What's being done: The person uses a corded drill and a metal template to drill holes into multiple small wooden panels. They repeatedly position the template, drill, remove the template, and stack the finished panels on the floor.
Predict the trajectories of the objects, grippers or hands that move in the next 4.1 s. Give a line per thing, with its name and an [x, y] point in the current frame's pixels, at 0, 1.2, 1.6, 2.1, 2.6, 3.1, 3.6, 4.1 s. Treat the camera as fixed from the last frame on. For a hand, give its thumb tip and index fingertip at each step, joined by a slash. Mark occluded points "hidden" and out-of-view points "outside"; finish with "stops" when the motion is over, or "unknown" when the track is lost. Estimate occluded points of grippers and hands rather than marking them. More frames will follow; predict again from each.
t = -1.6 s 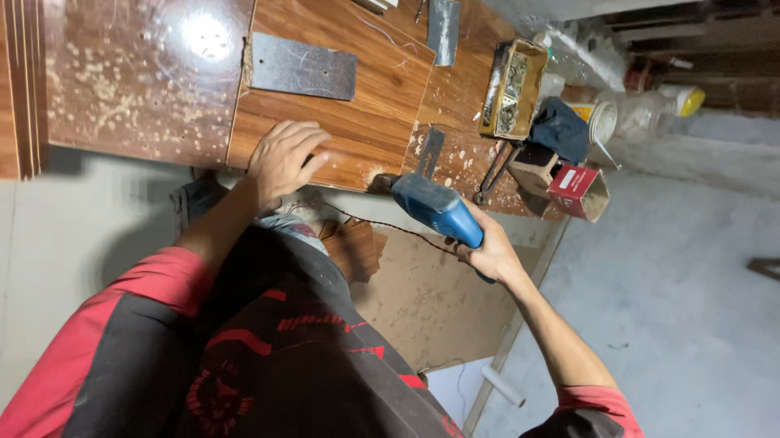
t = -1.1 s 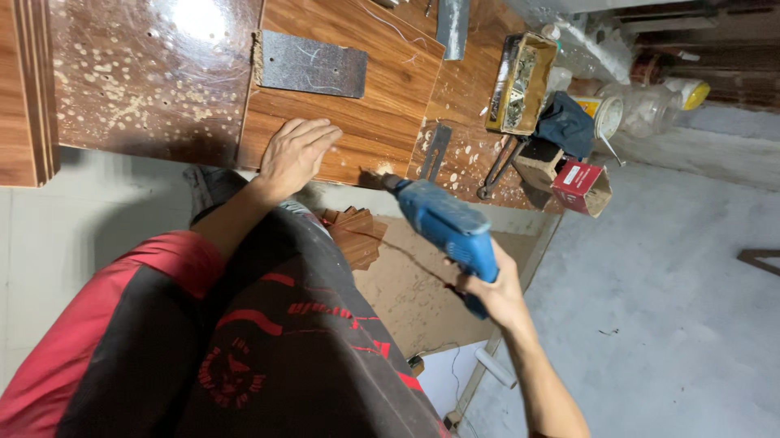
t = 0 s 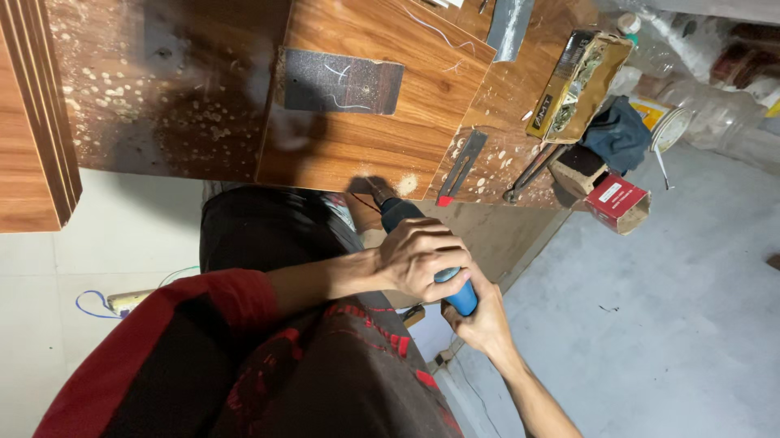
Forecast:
blue corded drill: [427, 249] [685, 415] [549, 288] [564, 244] [521, 253] stops
dark rectangular template: [341, 83] [341, 83] [450, 95] [535, 132] [525, 109] stops
glossy brown wooden panel: [372, 103] [372, 103] [372, 103] [372, 103] [372, 103] [352, 57] [291, 115] [368, 259]
left hand: [466, 276]/[460, 268] [333, 116]/[339, 79] [413, 115]/[418, 73] [448, 185]/[465, 150] [314, 158]/[284, 109] [225, 117]/[193, 79] [155, 85]/[169, 87] [295, 209]/[287, 197]
right hand: [451, 306]/[447, 273] [466, 304]/[461, 279] [435, 232]/[434, 214] [464, 194]/[452, 182] [457, 218]/[460, 219] [369, 165]/[402, 160] [328, 204]/[326, 187] [298, 286]/[298, 270]

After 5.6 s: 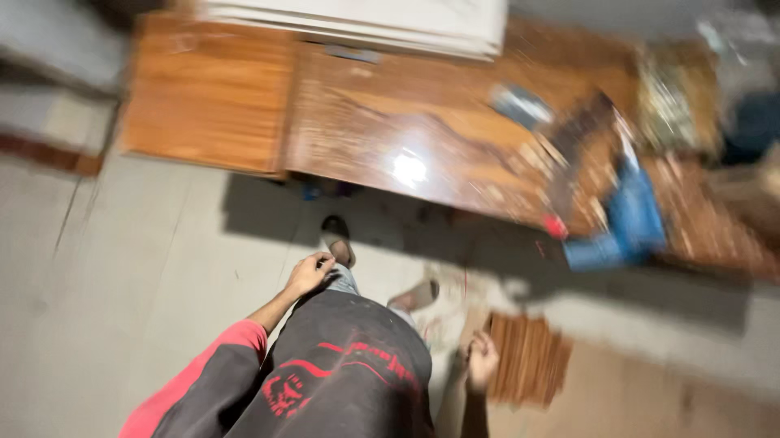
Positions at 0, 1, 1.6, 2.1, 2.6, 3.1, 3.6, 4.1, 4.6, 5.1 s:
dark rectangular template: [580, 127] [580, 127] [580, 127] [580, 127] [580, 127] [605, 222] [492, 218] [418, 224] [407, 220] [409, 216]
glossy brown wooden panel: [207, 91] [300, 169] [407, 233] [444, 219] [471, 210] [457, 210] [468, 195] stops
left hand: [332, 262]/[329, 257] [219, 211]/[222, 206] [324, 239]/[324, 239] [355, 264]/[353, 240] [387, 251]/[383, 238] [380, 246]/[373, 225] [401, 228]/[399, 215] [392, 244]/[382, 222] [391, 240]/[389, 221] [390, 241]/[389, 221]
right hand: [467, 337]/[472, 326] [371, 229]/[378, 221] [448, 317]/[457, 305] [468, 293]/[490, 284] [504, 292]/[531, 287] [553, 240]/[599, 241] [541, 253]/[511, 242] [454, 262]/[474, 230] [445, 260]/[461, 226] [447, 260]/[460, 226]

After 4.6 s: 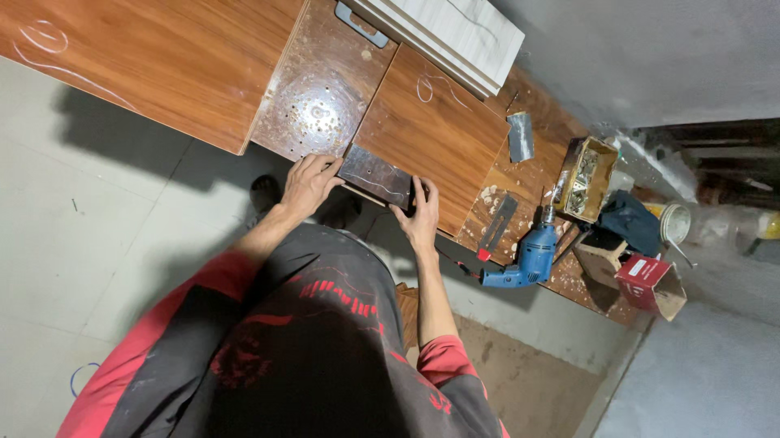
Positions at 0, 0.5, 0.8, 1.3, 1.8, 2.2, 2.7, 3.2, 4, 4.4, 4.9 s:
blue corded drill: [536, 253] [536, 253] [536, 253] [536, 253] [536, 253] [534, 258] [549, 304] [478, 253] [455, 210] [453, 215] [459, 190]
left hand: [340, 182]/[340, 160] [337, 182]/[339, 160] [336, 178]/[337, 155] [371, 205]/[387, 188] [363, 204]/[384, 193] [373, 199]/[387, 192] [372, 198]/[381, 192] [373, 208]/[383, 196] [370, 204]/[379, 195] [372, 204]/[379, 195] [371, 205]/[373, 201]
right hand: [391, 207]/[415, 176] [392, 206]/[413, 176] [388, 203]/[410, 174] [386, 205]/[410, 174] [457, 247]/[497, 251] [508, 270]/[514, 275] [512, 334]/[510, 312] [488, 311]/[482, 285] [497, 245]/[483, 217] [499, 246]/[477, 208] [496, 240]/[482, 210]

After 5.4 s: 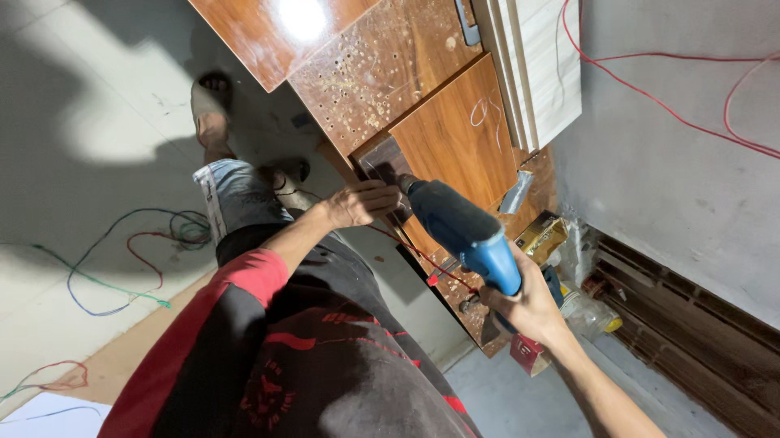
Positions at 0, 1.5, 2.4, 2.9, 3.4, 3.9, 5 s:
blue corded drill: [461, 227] [477, 278] [453, 240] [463, 260] [488, 279] [467, 241] [453, 197]
dark rectangular template: [390, 175] [433, 105] stops
left hand: [380, 207]/[397, 201] [356, 176]/[363, 165] [499, 265]/[490, 262] [481, 277]/[487, 259] [366, 170]/[367, 135] [366, 162]/[370, 143] [501, 210]/[492, 208]
right hand: [485, 296]/[482, 252] [469, 328]/[471, 295] [465, 306]/[471, 282] [469, 302]/[468, 263] [502, 336]/[498, 297] [481, 298]/[478, 273] [475, 263]/[480, 235]

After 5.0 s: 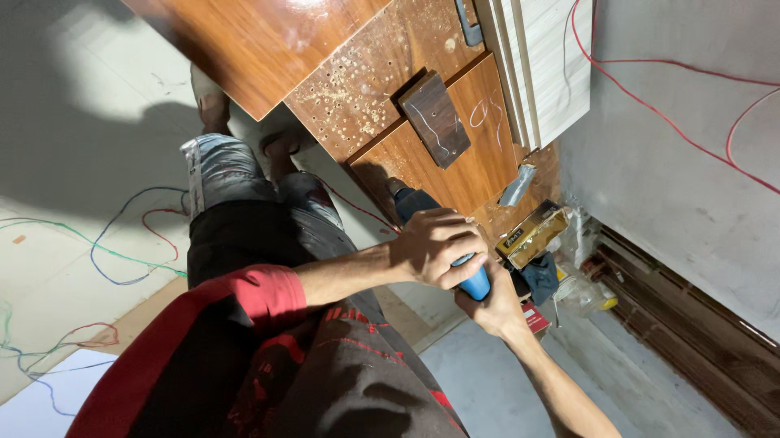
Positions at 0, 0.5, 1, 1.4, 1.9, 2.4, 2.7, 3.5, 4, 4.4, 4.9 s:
blue corded drill: [436, 231] [463, 239] [484, 283] [484, 300] [461, 292] [487, 281] stops
dark rectangular template: [434, 119] [434, 119] [434, 119] [456, 114] [405, 66] stops
glossy brown wooden panel: [436, 152] [436, 152] [436, 152] [436, 152] [436, 152] [421, 128] [393, 152] [277, 89] [251, 241] [295, 268] [312, 241]
left hand: [482, 254]/[475, 249] [410, 165]/[414, 125] [392, 150]/[405, 117] [431, 130]/[478, 102] [369, 134]/[371, 94] [337, 160]/[338, 127] [331, 165]/[333, 169] [217, 135]/[213, 119] [278, 205]/[278, 185] [245, 196]/[238, 169] [236, 155]/[230, 131]
right hand: [458, 293]/[466, 264] [479, 292]/[481, 242] [494, 340]/[510, 285] [458, 326]/[464, 306] [443, 305]/[439, 300] [401, 231]/[416, 240] [371, 225]/[361, 205] [321, 231]/[321, 215] [277, 308]/[278, 304] [294, 331]/[290, 325] [264, 257]/[267, 247]

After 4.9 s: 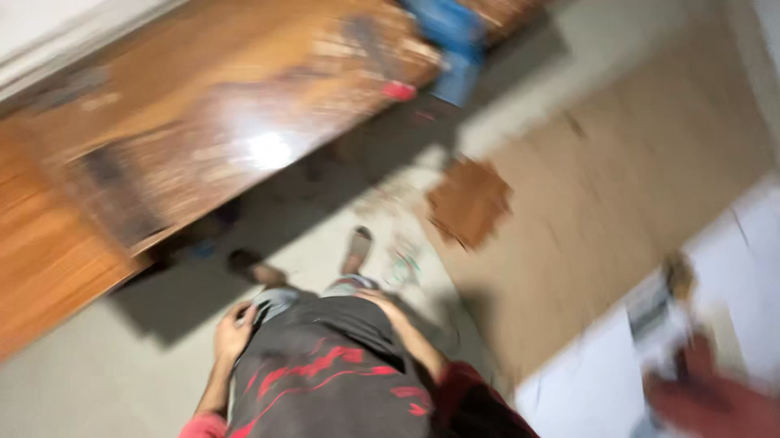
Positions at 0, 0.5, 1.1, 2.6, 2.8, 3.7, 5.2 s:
dark rectangular template: [122, 195] [122, 195] [122, 195] [122, 195] [122, 195] [269, 187] [341, 162]
glossy brown wooden panel: [49, 255] outside outside [274, 125] [279, 111] [272, 122] [272, 122]
left hand: [257, 301]/[252, 296] outside outside [284, 90]/[269, 64] [243, 174]/[219, 152] [258, 201]/[264, 180] [326, 194]/[311, 179]
right hand: [369, 301]/[367, 294] [162, 247]/[164, 219] [139, 254]/[143, 254] [321, 214]/[313, 206] [323, 194]/[313, 199] [327, 207]/[330, 187] [377, 170]/[379, 144]

